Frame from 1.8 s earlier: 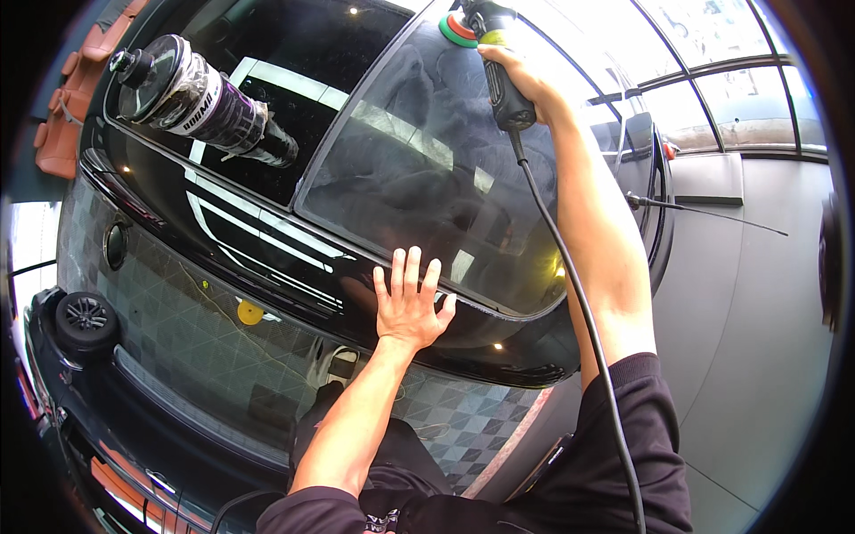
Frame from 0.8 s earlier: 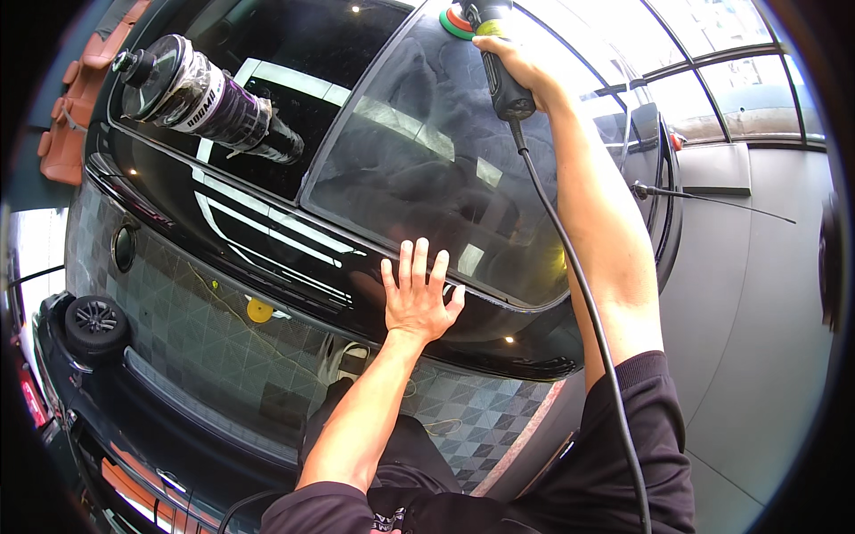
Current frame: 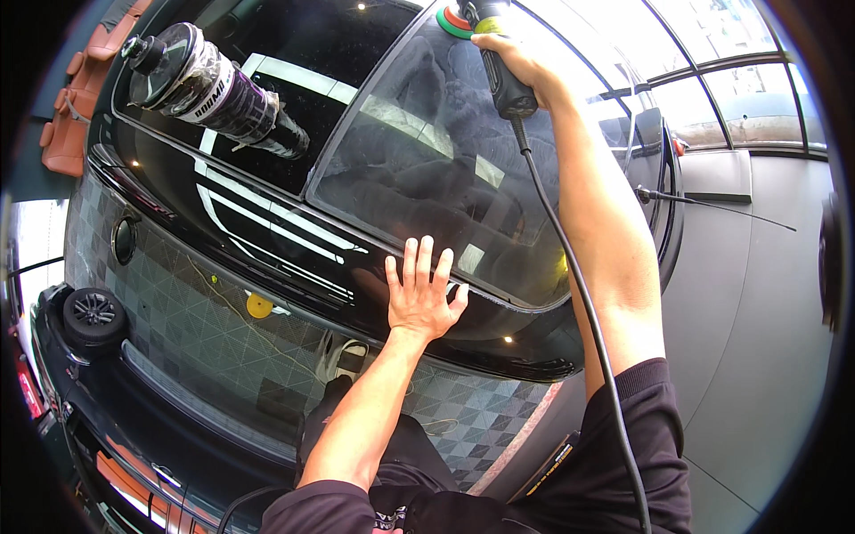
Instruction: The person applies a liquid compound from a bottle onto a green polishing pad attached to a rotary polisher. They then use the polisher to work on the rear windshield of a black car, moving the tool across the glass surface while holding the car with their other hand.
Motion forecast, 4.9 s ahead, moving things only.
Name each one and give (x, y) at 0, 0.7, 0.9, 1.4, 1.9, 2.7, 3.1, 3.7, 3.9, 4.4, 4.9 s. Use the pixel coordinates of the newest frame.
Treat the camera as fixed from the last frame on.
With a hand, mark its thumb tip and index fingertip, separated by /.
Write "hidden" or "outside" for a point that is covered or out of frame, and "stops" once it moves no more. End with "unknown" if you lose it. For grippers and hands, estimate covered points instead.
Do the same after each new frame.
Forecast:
corded rotary polisher with green pad: (496, 45) (514, 58) (534, 66) (493, 51) (546, 84) (524, 74) (561, 103) (586, 124) (576, 114) (570, 107) (581, 113)
right hand: (467, 36)/(488, 39) (496, 53)/(514, 59) (514, 62)/(530, 62) (473, 48)/(490, 42) (527, 80)/(540, 81) (503, 71)/(520, 70) (542, 91)/(547, 106) (574, 115)/(573, 118) (558, 103)/(559, 108) (550, 93)/(551, 98) (567, 107)/(572, 119)

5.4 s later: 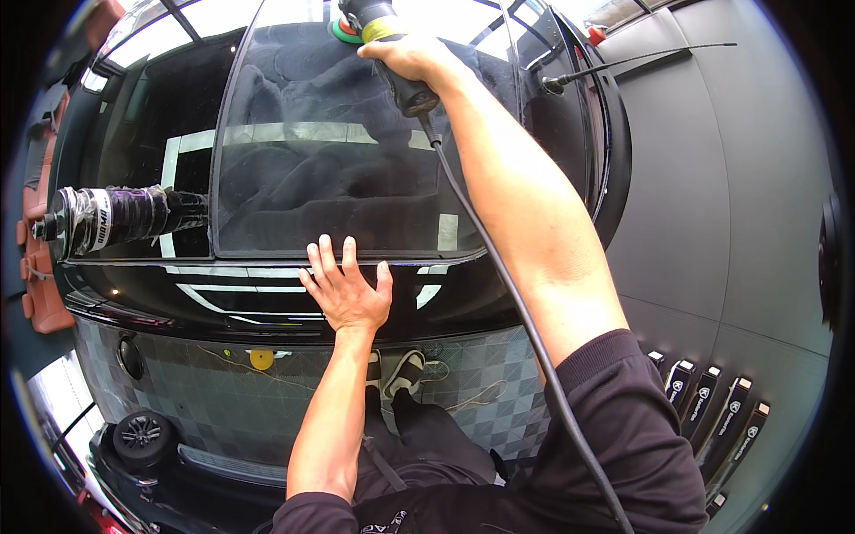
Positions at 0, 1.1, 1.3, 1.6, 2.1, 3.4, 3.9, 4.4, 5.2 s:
corded rotary polisher with green pad: (386, 41) (437, 44) (445, 44) (457, 48) (433, 46) (392, 30) (426, 39) (441, 44) (469, 50)
right hand: (360, 55)/(391, 45) (412, 49)/(432, 48) (417, 50)/(437, 45) (430, 52)/(449, 46) (407, 53)/(426, 49) (368, 48)/(402, 55) (401, 51)/(425, 62) (418, 55)/(440, 65) (447, 62)/(465, 71)

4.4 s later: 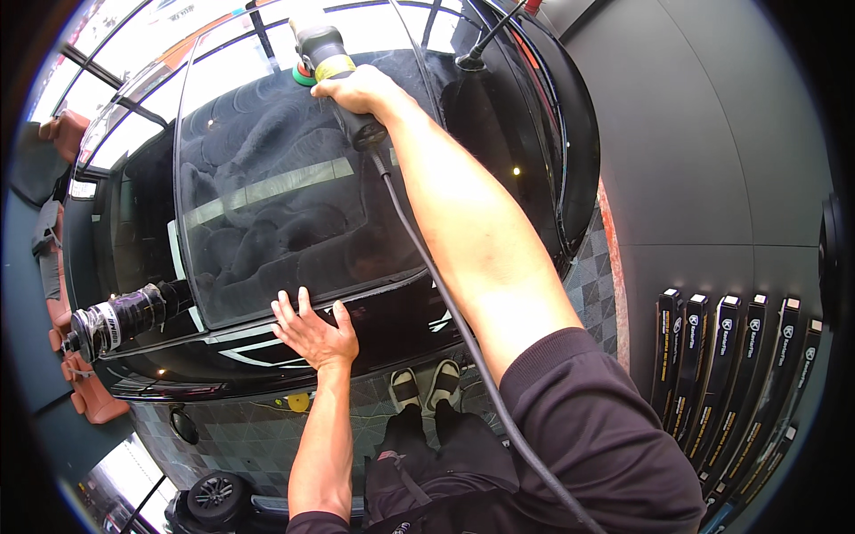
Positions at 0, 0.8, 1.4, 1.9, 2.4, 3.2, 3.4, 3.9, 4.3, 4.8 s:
corded rotary polisher with green pad: (334, 72) (364, 65) (341, 72) (396, 72) (420, 59) (435, 53) (433, 56) (434, 59) (437, 65) (438, 69)
right hand: (313, 95)/(346, 90) (344, 87)/(374, 85) (322, 99)/(359, 90) (375, 71)/(378, 79) (412, 64)/(425, 81) (429, 60)/(441, 78) (430, 62)/(440, 80) (431, 67)/(440, 87) (435, 75)/(445, 93) (437, 78)/(447, 96)

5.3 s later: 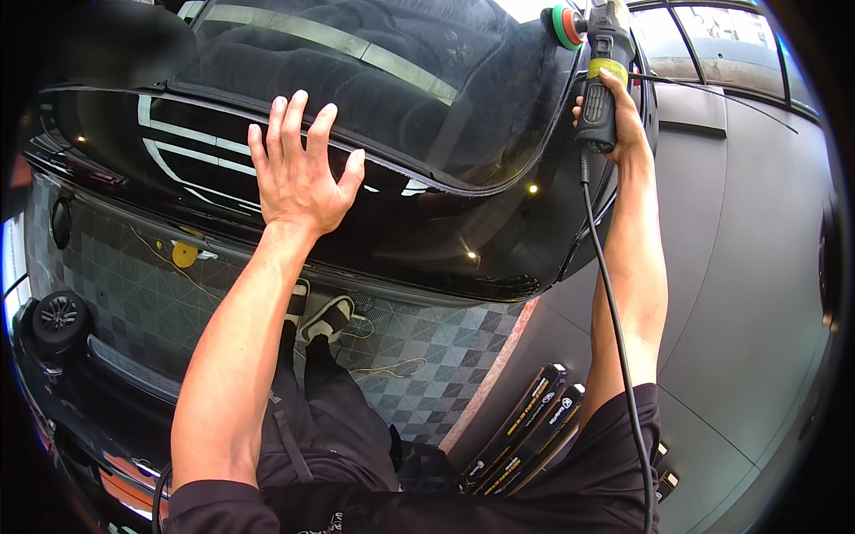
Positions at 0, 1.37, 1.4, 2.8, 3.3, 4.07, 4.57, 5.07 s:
corded rotary polisher with green pad: (605, 67) (602, 81) (602, 81) (596, 122) (588, 137) (577, 164) (567, 182) (559, 190)
right hand: (603, 69)/(584, 87) (597, 86)/(581, 102) (597, 87)/(581, 103) (587, 131)/(575, 143) (581, 148)/(563, 164) (566, 179)/(554, 187) (554, 199)/(547, 201) (544, 213)/(538, 213)

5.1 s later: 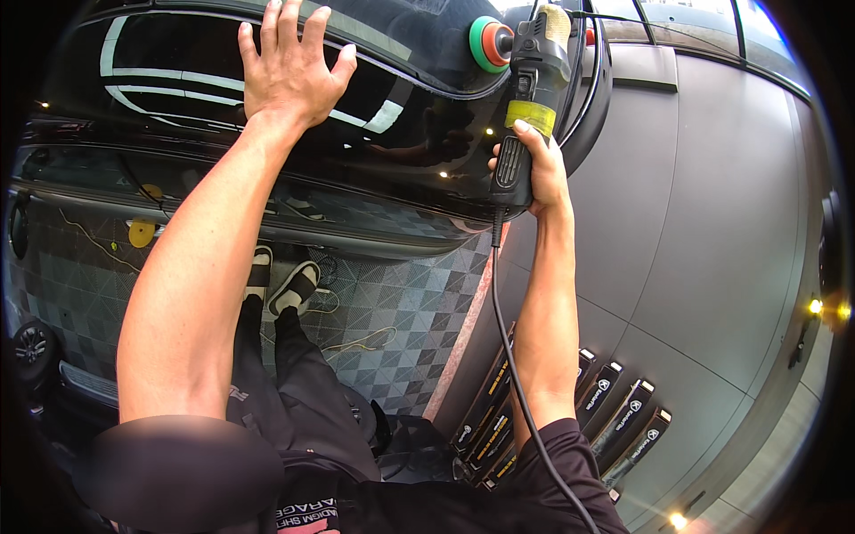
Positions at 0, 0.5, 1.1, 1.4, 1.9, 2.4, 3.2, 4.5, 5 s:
corded rotary polisher with green pad: (532, 101) (536, 99) (527, 112) (525, 114) (522, 121) (518, 123) (500, 123) (423, 50) (398, 25)
right hand: (521, 119)/(512, 127) (525, 118)/(515, 126) (513, 136)/(506, 137) (510, 141)/(504, 141) (503, 150)/(503, 147) (488, 163)/(500, 151) (466, 169)/(484, 148) (402, 113)/(429, 74) (387, 85)/(412, 48)

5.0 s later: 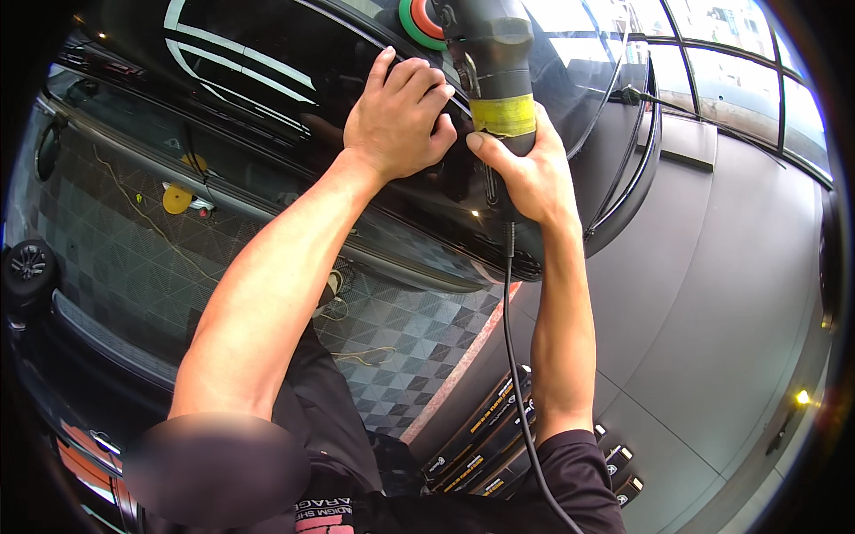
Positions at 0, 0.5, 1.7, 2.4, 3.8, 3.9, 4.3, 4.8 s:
corded rotary polisher with green pad: (497, 83) (554, 141) (438, 18) (481, 41) (486, 57) (493, 63) (563, 162) (563, 167)
left hand: (444, 115)/(448, 91) (441, 114)/(445, 90) (443, 129)/(440, 90) (440, 133)/(438, 84) (426, 133)/(433, 73) (420, 130)/(427, 72) unknown
right hand: (477, 141)/(502, 107) (529, 195)/(542, 171) (421, 68)/(453, 49) (464, 90)/(489, 72) (461, 113)/(488, 104) (473, 120)/(495, 112) (538, 199)/(546, 190) (540, 204)/(548, 194)

